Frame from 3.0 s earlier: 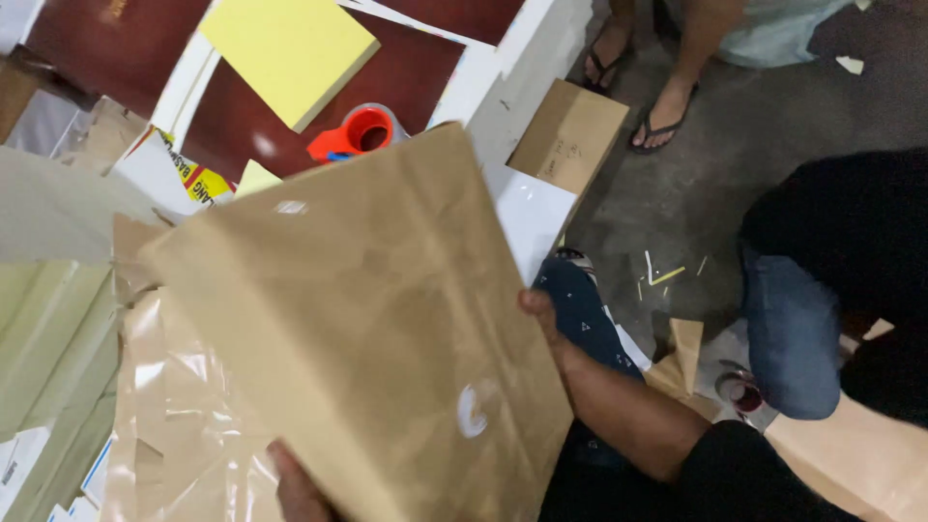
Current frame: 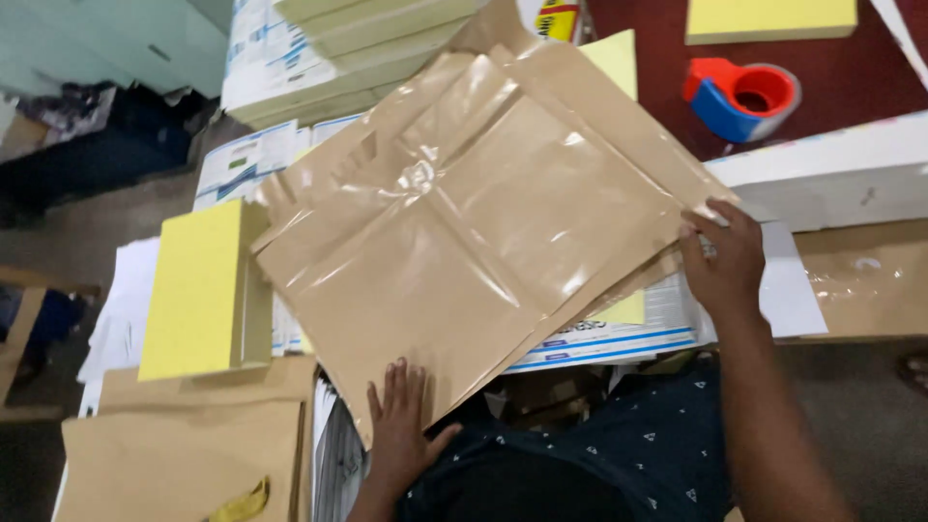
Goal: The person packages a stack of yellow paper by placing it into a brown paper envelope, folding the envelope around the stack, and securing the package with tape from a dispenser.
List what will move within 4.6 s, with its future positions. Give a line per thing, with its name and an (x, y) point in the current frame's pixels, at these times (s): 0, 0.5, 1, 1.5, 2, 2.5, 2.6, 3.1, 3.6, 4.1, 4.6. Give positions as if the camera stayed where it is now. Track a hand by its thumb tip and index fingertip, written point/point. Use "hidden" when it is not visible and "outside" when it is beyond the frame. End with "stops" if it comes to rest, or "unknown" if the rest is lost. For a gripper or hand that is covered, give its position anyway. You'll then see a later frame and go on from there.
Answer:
thick stack of yellow paper: (200, 290) (200, 290) (200, 290) (200, 290) (216, 306) (214, 296) (208, 298) (197, 308) (204, 292) (205, 285) (209, 286)
left hand: (450, 420)/(415, 366) (405, 405)/(409, 374) (395, 412)/(396, 369) (270, 408)/(251, 401) (220, 363)/(242, 371) (218, 366)/(230, 371) (210, 365)/(222, 372) (205, 361)/(221, 360) (222, 371)/(240, 374) (215, 355)/(238, 354) (134, 332)/(158, 351)

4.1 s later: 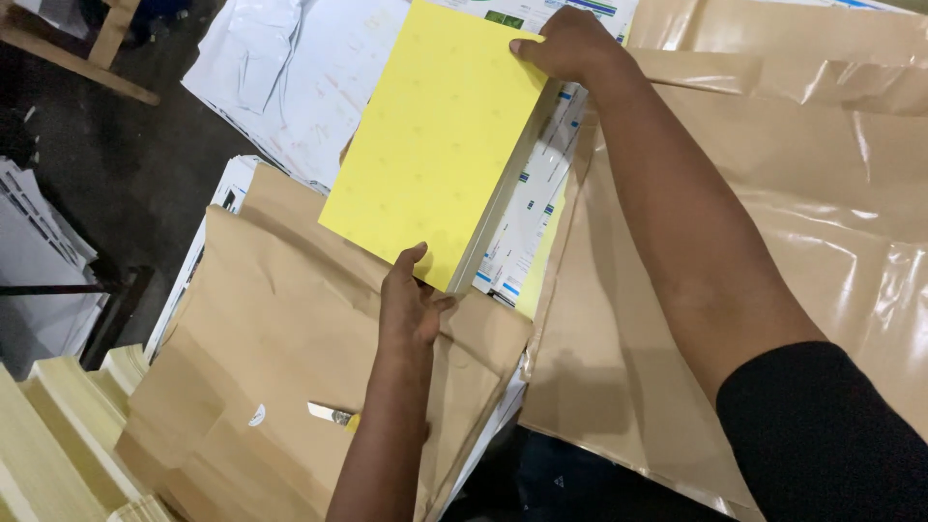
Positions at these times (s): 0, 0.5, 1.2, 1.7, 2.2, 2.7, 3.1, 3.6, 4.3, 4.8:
thick stack of yellow paper: (439, 141) (452, 156) (445, 137) (444, 139) (441, 141) (448, 141) (475, 183) (927, 398) outside outside
glossy brown wrapping sheet: (805, 261) (805, 261) (805, 261) (805, 261) (805, 261) (805, 261) (805, 261) (805, 261) (805, 261) (886, 346)
left hand: (420, 248)/(432, 247) (325, 151)/(335, 178) (343, 149)/(364, 169) (330, 121)/(360, 165) (334, 113)/(373, 161) (361, 127)/(381, 139) (340, 206)/(368, 193) (706, 354)/(701, 327) (776, 332)/(748, 336) (600, 332)/(572, 318)
right hand: (516, 43)/(547, 38) (512, 234)/(503, 230) (493, 227)/(469, 227) (511, 209)/(488, 230) (525, 177)/(491, 194) (494, 157)/(480, 180) (551, 200)/(528, 212) outside outside outside

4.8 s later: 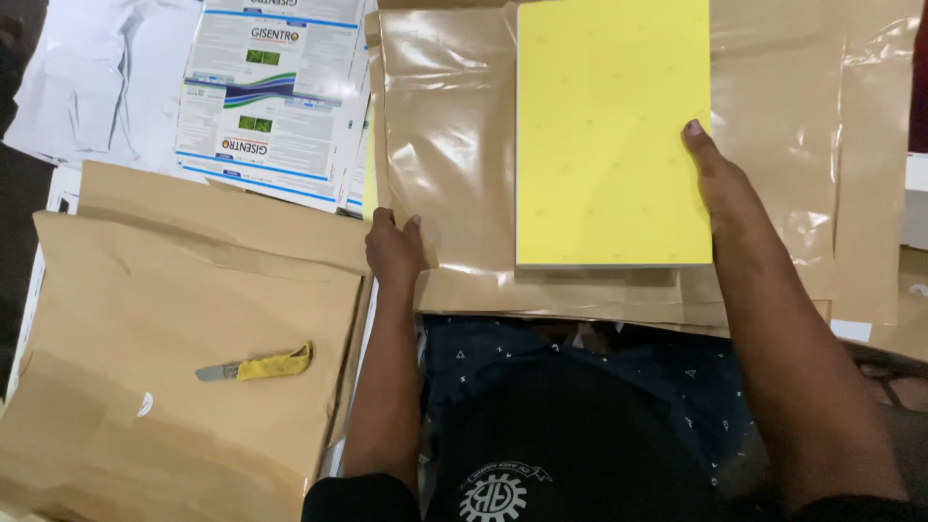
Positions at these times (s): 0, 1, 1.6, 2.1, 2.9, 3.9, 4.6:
thick stack of yellow paper: (613, 130) (588, 129) (591, 160) (596, 160) (588, 173) (584, 157) (587, 135)
glossy brown wrapping sheet: (609, 160) (592, 171) stops
left hand: (417, 219)/(394, 216) (480, 212)/(484, 175) (484, 207)/(488, 170) (485, 207)/(488, 171) (485, 207)/(488, 170) (505, 177)/(493, 180) outside
right hand: (691, 123)/(665, 135) (666, 130)/(636, 166) (669, 127)/(648, 152) (673, 121)/(653, 147) (664, 131)/(645, 159) (676, 183)/(660, 184) (626, 264)/(659, 223)

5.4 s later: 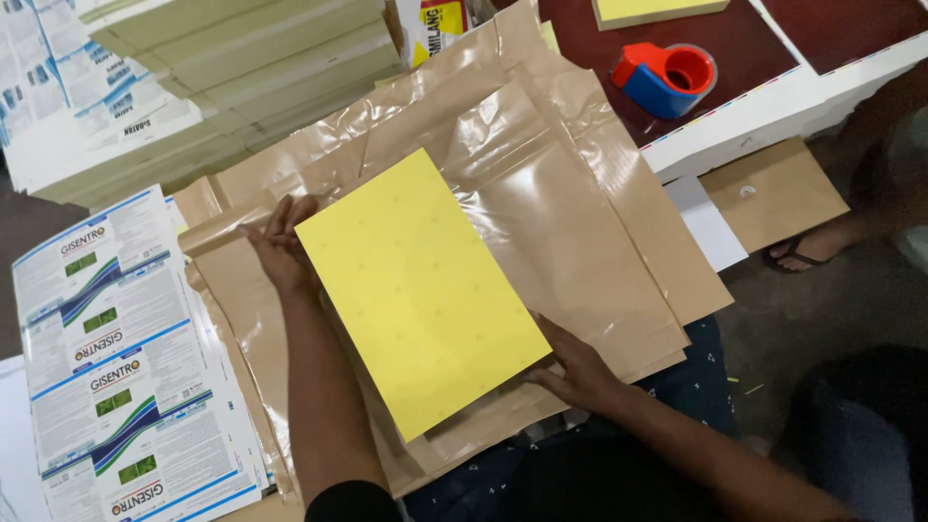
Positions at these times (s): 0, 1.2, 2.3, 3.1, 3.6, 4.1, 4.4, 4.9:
thick stack of yellow paper: (422, 290) (416, 312) (416, 312) (416, 312) (416, 312) (415, 288) (415, 283) (407, 288)
thin stack of yellow paper: (660, 10) outside (697, 27) (412, 282) (436, 288) (437, 282) (440, 275) (428, 280)
left hand: (241, 229)/(290, 199) outside (586, 12)/(559, 20) (395, 406)/(383, 402) (396, 396)/(394, 393) (394, 393)/(398, 398) (401, 397)/(395, 423) (361, 398)/(380, 404)
right hand: (530, 375)/(527, 312) outside/(728, 1) (827, 23)/(790, 7) (540, 360)/(526, 322) (539, 357)/(539, 304) (558, 375)/(555, 322) (552, 375)/(556, 315) (549, 375)/(549, 310)

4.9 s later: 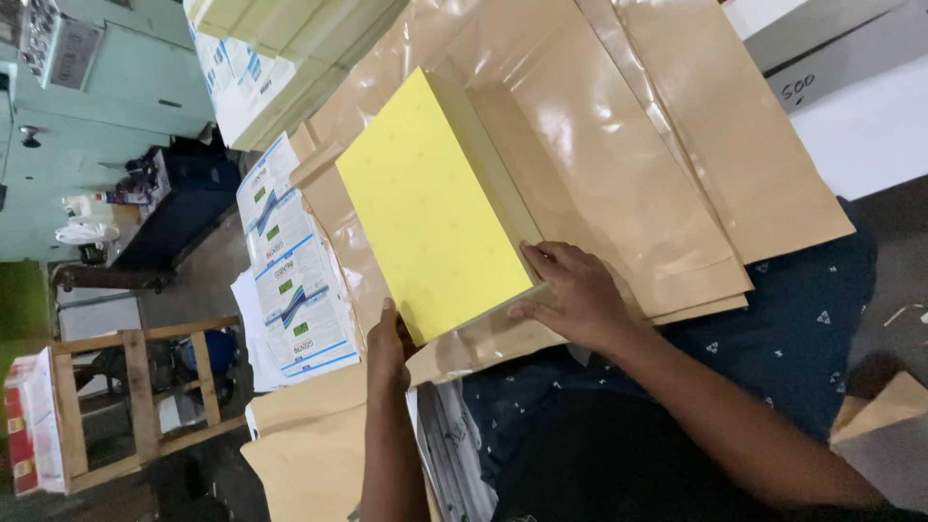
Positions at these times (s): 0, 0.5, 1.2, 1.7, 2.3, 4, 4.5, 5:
thick stack of yellow paper: (442, 210) (463, 209) (448, 220) (429, 216) (460, 201) (412, 211) stops
thin stack of yellow paper: (434, 206) (454, 206) (426, 228) (408, 223) (452, 199) (472, 186) stops
creased brown paper strip: (882, 406) (882, 406) (882, 406) (882, 406) (882, 406) (882, 406) (848, 409) outside
left hand: (386, 302)/(412, 308) (353, 170)/(374, 190) (396, 308)/(428, 297) (333, 239)/(353, 219) (323, 144)/(364, 136) unknown
right hand: (521, 301)/(526, 237) (419, 121)/(454, 115) (500, 248)/(530, 227) (498, 290)/(512, 235) (553, 277)/(559, 239) (925, 418)/(890, 412) (740, 391)/(781, 388) outside

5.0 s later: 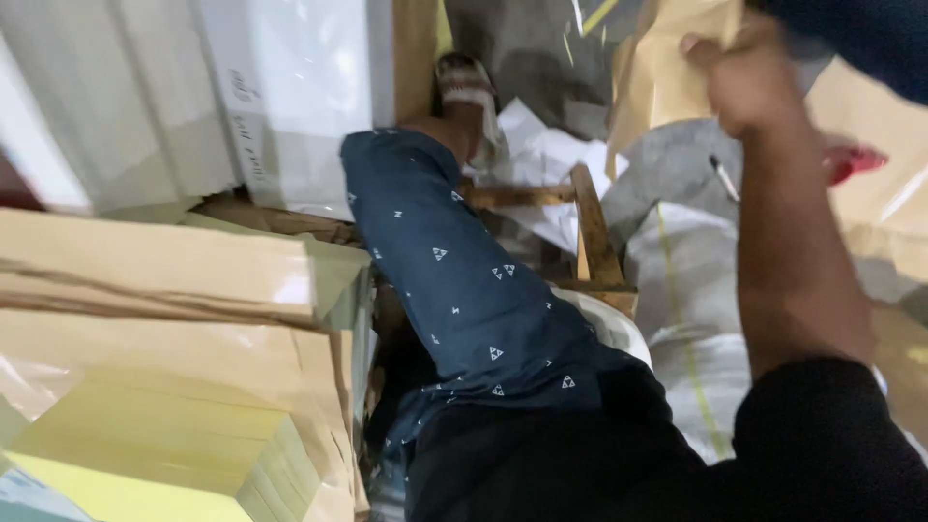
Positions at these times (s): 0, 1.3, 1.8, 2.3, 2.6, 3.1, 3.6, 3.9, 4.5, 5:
glossy brown wrapping sheet: (188, 355) (188, 355) (188, 355) (188, 355) (188, 355) (188, 355) (226, 385) (214, 395) (240, 418) (237, 414)
creased brown paper strip: (670, 80) outside outside (203, 497) (201, 489) (211, 491) outside outside (200, 511) (194, 514)
left hand: outside/(165, 479) outside outside (136, 511)/(78, 520) (161, 520)/(111, 507) (164, 516)/(111, 508) (181, 516)/(100, 508) (196, 511)/(108, 504) (199, 497)/(109, 497) (177, 506)/(109, 499)
right hand: (685, 44)/(683, 28) (307, 517)/(275, 492) (304, 487)/(303, 478) (302, 458)/(303, 447) (299, 455)/(299, 444) (309, 449)/(307, 440) (149, 339)/(125, 301) (121, 412)/(118, 377) (183, 497)/(128, 475) (128, 496)/(153, 467)

